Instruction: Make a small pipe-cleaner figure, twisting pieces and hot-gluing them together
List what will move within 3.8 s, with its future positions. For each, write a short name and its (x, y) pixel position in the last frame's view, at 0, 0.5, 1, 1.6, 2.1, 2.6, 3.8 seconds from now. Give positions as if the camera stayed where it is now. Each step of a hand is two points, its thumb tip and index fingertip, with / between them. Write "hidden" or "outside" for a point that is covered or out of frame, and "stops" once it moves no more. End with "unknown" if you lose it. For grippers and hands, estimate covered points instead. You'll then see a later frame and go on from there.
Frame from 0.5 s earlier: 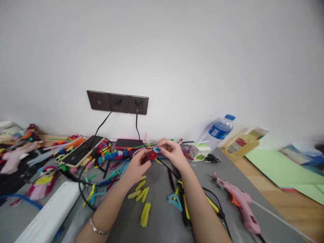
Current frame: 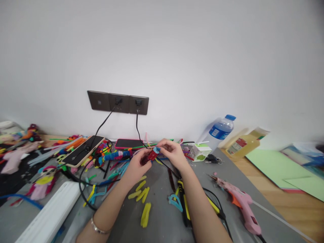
red and blue pipe-cleaner figure: (153, 154) (153, 154) (149, 152) (154, 155) (153, 154) (152, 150) (140, 145)
pink hot glue gun: (239, 199) (239, 199) (239, 199) (241, 199) (256, 204) (239, 145) (165, 154)
left hand: (151, 162)/(155, 152) (151, 163)/(155, 152) (149, 158)/(149, 150) (157, 165)/(153, 156) (156, 163)/(152, 155) (155, 157)/(152, 148) (138, 150)/(140, 142)
right hand: (158, 148)/(157, 147) (157, 148)/(156, 148) (160, 171)/(156, 172) (239, 199)/(242, 205) (248, 208)/(252, 215) (228, 156)/(226, 156) (164, 159)/(158, 165)

